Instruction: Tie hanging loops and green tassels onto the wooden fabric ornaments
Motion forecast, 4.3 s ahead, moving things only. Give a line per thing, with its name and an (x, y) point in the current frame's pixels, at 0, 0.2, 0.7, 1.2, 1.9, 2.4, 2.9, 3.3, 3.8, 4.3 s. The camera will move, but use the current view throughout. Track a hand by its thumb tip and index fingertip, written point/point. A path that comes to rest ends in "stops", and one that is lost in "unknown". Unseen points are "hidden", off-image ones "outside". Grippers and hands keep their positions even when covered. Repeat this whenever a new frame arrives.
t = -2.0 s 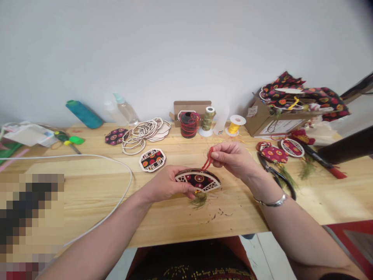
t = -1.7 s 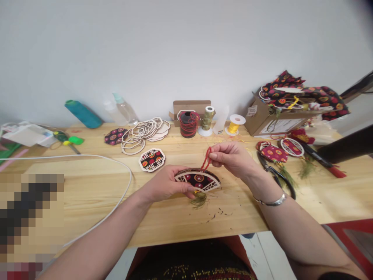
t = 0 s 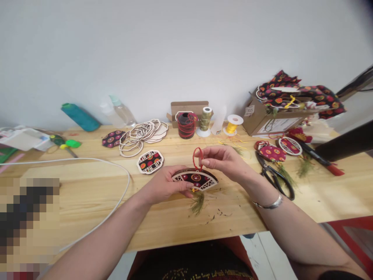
fan-shaped wooden fabric ornament with red loop and green tassel: (195, 180) (195, 180) (195, 180) (195, 181) (196, 180) (195, 178) (196, 179) (194, 176) (192, 172) (194, 176)
left hand: (195, 185)/(199, 175) (195, 185)/(199, 173) (195, 187)/(200, 175) (196, 188)/(200, 175) (196, 190)/(200, 177) (196, 187)/(200, 174) (196, 188)/(200, 176) (195, 181)/(198, 171) (193, 177)/(194, 167) (195, 181)/(198, 172)
right hand: (202, 163)/(196, 157) (201, 169)/(198, 165) (201, 166)/(201, 168) (201, 170)/(198, 170) (200, 166)/(202, 171) (201, 166)/(203, 168) (199, 167)/(201, 169) (203, 154)/(195, 164) (197, 161)/(195, 162) (198, 163)/(200, 164)

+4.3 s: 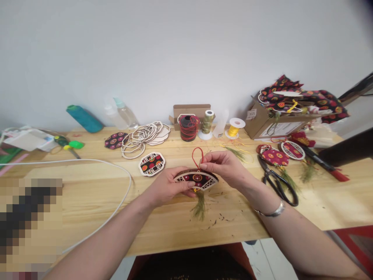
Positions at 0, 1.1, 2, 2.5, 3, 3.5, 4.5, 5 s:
left hand: (197, 184)/(200, 175) (196, 181)/(198, 173) (197, 184)/(199, 172) (195, 178)/(197, 170) (196, 182)/(203, 178) (197, 184)/(202, 179) (193, 175)/(198, 174) (190, 171)/(194, 170)
right hand: (200, 166)/(202, 167) (196, 171)/(199, 172) (197, 171)/(201, 173) (198, 174)/(201, 176) (198, 177)/(202, 179) (198, 178)/(202, 180) unknown

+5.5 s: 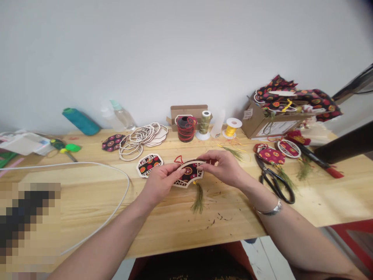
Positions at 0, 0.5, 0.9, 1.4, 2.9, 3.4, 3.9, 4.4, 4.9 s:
right hand: (199, 166)/(195, 162) (199, 164)/(196, 164) (198, 163)/(196, 164) (198, 164)/(197, 161) (201, 165)/(203, 166) (201, 165)/(202, 166) (202, 164)/(202, 165) (201, 166)/(198, 169) (201, 165)/(198, 169)

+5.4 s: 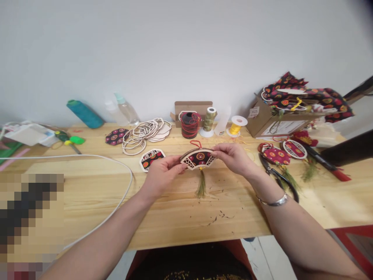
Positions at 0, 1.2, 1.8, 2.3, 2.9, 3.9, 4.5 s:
fan-shaped wooden fabric ornament with red loop and green tassel: (199, 159) (197, 161) (198, 163) (198, 164) (198, 164) (197, 162) (193, 172)
left hand: (189, 164)/(189, 157) (185, 165)/(191, 155) (188, 164)/(191, 159) (189, 164)/(190, 166) (189, 164)/(190, 164) (187, 163)/(189, 160) (193, 168)/(197, 164)
right hand: (211, 152)/(208, 157) (208, 155)/(205, 159) (207, 157)/(206, 163) (208, 160)/(210, 165) (208, 160)/(210, 165) (208, 157)/(206, 161) (203, 164)/(206, 171)

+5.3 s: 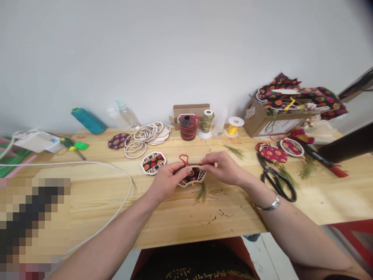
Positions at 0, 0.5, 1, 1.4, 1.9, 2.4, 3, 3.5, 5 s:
fan-shaped wooden fabric ornament with red loop and green tassel: (191, 174) (190, 175) (187, 172) (183, 167) stops
left hand: (192, 169)/(195, 168) (192, 169)/(195, 167) (188, 165)/(191, 163) (184, 160)/(186, 159) stops
right hand: (200, 167)/(201, 173) (199, 167)/(200, 173) (199, 160)/(195, 168) (199, 165)/(197, 168) (198, 166)/(197, 169) (197, 166)/(199, 170) (198, 166)/(199, 171) (200, 162)/(196, 158) (198, 165)/(200, 172)

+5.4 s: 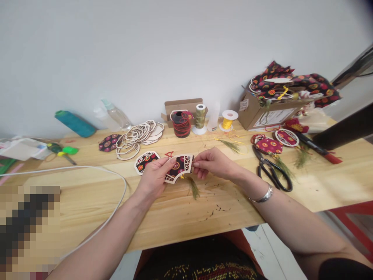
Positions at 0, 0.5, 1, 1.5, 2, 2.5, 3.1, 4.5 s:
fan-shaped wooden fabric ornament with red loop and green tassel: (177, 166) (178, 167) (180, 170) (180, 170) (179, 168) (185, 156) (185, 156) (181, 163)
left hand: (178, 159)/(182, 158) (178, 160)/(181, 160) (181, 162)/(184, 164) (181, 163)/(184, 167) (169, 153)/(179, 155) (175, 158)/(178, 158) (175, 157)/(178, 159) (172, 156)/(178, 157)
right hand: (192, 164)/(194, 171) (193, 165)/(193, 172) (187, 161)/(193, 170) (188, 163)/(192, 170) (188, 160)/(192, 167) (196, 149)/(198, 157) (195, 150)/(198, 157) (192, 155)/(196, 163)

